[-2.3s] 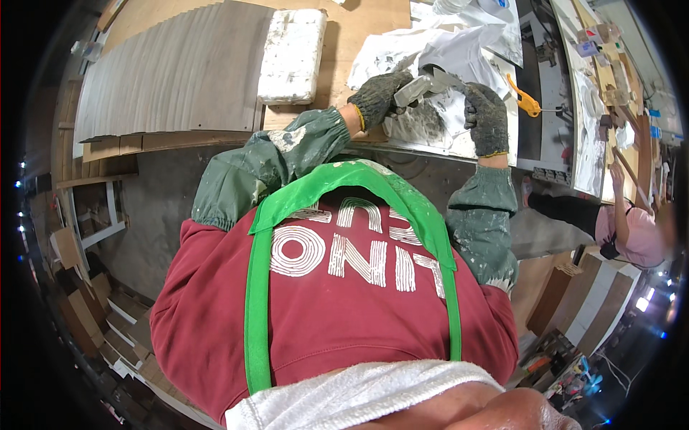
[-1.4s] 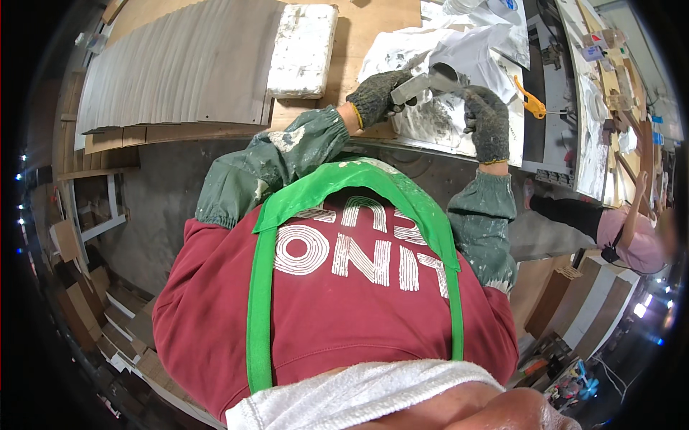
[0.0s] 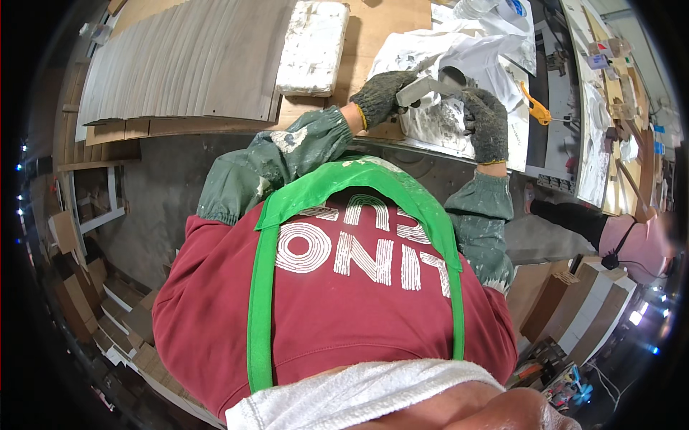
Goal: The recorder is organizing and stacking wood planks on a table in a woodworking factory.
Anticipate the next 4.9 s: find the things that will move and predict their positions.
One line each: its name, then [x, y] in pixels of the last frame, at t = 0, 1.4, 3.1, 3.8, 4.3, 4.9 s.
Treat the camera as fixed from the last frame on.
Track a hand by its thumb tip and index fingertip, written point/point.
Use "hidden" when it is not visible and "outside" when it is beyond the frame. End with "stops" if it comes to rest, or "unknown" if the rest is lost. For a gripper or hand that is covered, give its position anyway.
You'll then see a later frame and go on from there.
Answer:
small flat metal scraper: [416, 91] [414, 96] [409, 78] [417, 83] [407, 79] [305, 55]
dark-handled putty knife: [450, 91] [446, 93] [432, 102] [434, 103] [453, 125] [435, 117]
left hand: [408, 104]/[420, 85] [412, 97]/[420, 96] [409, 84]/[415, 79] [409, 77]/[422, 80] [396, 68]/[407, 70] [308, 79]/[328, 87]
right hand: [466, 95]/[463, 93] [461, 100]/[458, 100] [447, 133]/[449, 120] [450, 111]/[445, 110] [467, 134]/[481, 133] [308, 35]/[292, 46]

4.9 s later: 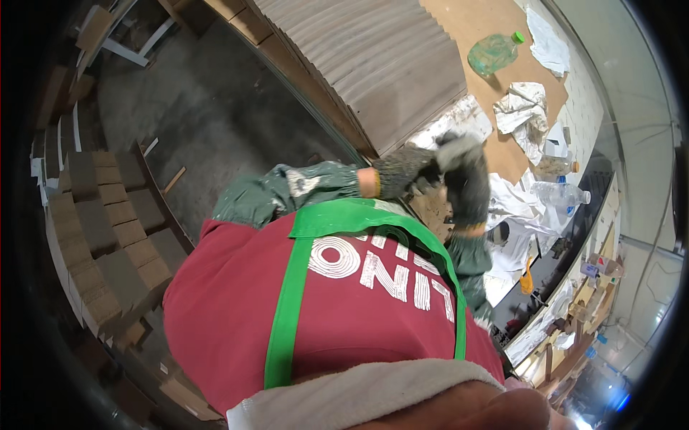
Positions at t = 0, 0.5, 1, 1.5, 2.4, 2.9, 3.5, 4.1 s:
small flat metal scraper: [454, 150] [455, 28] [350, 61] [320, 81] [375, 18] outside [369, 19] [342, 38]
left hand: [437, 162]/[440, 177] [279, 87]/[277, 84] [279, 47]/[267, 59] [269, 60]/[267, 65] [273, 52]/[261, 65] [257, 63]/[248, 77] [251, 76]/[256, 79] [267, 60]/[258, 70]
right hand: [476, 152]/[457, 141] [453, 28]/[463, 21] [357, 71]/[366, 54] [330, 93]/[337, 66] [366, 24]/[380, 17] outside [389, 24]/[373, 6] [365, 26]/[345, 20]

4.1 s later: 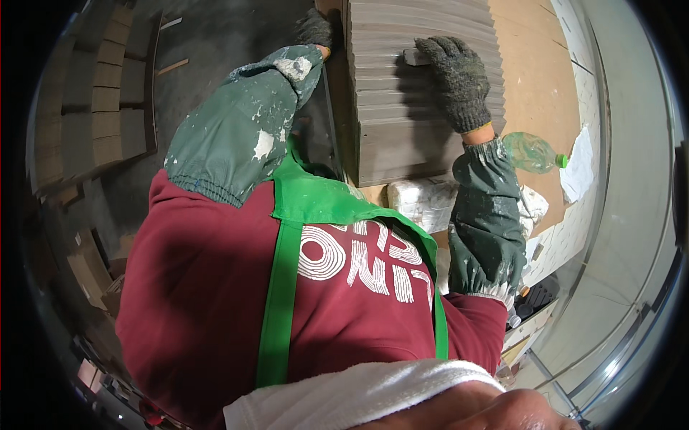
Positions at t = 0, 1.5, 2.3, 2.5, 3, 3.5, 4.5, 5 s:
small flat metal scraper: [416, 56] [451, 37] [506, 39] [519, 42] [508, 52] [511, 47] [348, 14] [453, 26]
left hand: [329, 15]/[315, 18] [298, 21]/[298, 24] [327, 20]/[319, 22] [325, 21]/[316, 23] [337, 48]/[329, 33] [328, 23]/[322, 5] [343, 26]/[327, 21] outside
right hand: [444, 61]/[432, 43] [467, 57]/[463, 28] [507, 40]/[519, 39] [519, 45]/[519, 43] [516, 57]/[514, 50] [507, 44]/[515, 48] [355, 22]/[373, 22] [434, 22]/[446, 24]

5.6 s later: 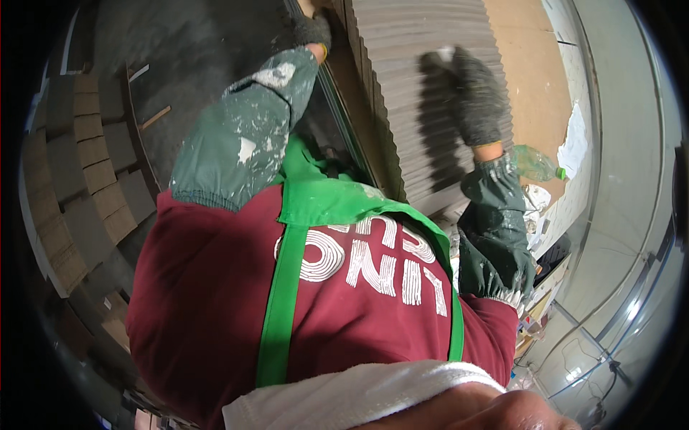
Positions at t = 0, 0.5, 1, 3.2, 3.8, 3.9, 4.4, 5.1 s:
small flat metal scraper: [442, 56] [513, 56] [470, 50] [483, 35] [420, 13] [421, 7] [308, 31] [418, 31]
left hand: [310, 11]/[293, 17] outside/[278, 10] stops
right hand: [443, 72]/[447, 53] [509, 56]/[518, 49] [491, 65]/[489, 42] [493, 44]/[495, 27] [421, 19]/[434, 13] [428, 13]/[440, 8] [316, 53]/[319, 30] [428, 39]/[418, 18]

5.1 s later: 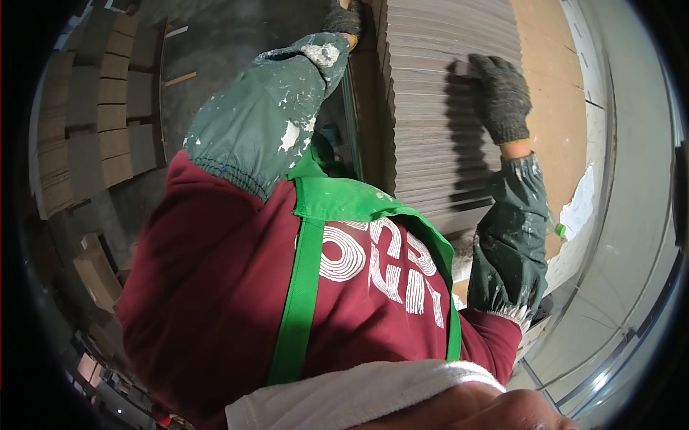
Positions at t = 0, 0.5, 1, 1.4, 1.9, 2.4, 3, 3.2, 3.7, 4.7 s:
small flat metal scraper: [463, 68] [514, 83] [537, 81] [538, 75] [409, 39] [443, 43] [514, 91] [471, 63] [535, 111] [458, 114]
right hand: [470, 77]/[467, 56] [520, 94]/[523, 77] [545, 92]/[547, 75] [548, 85]/[546, 69] [429, 50]/[417, 26] [461, 55]/[453, 33] [511, 99]/[525, 82] [479, 79]/[484, 54] [533, 117]/[546, 105] [455, 123]/[468, 113]

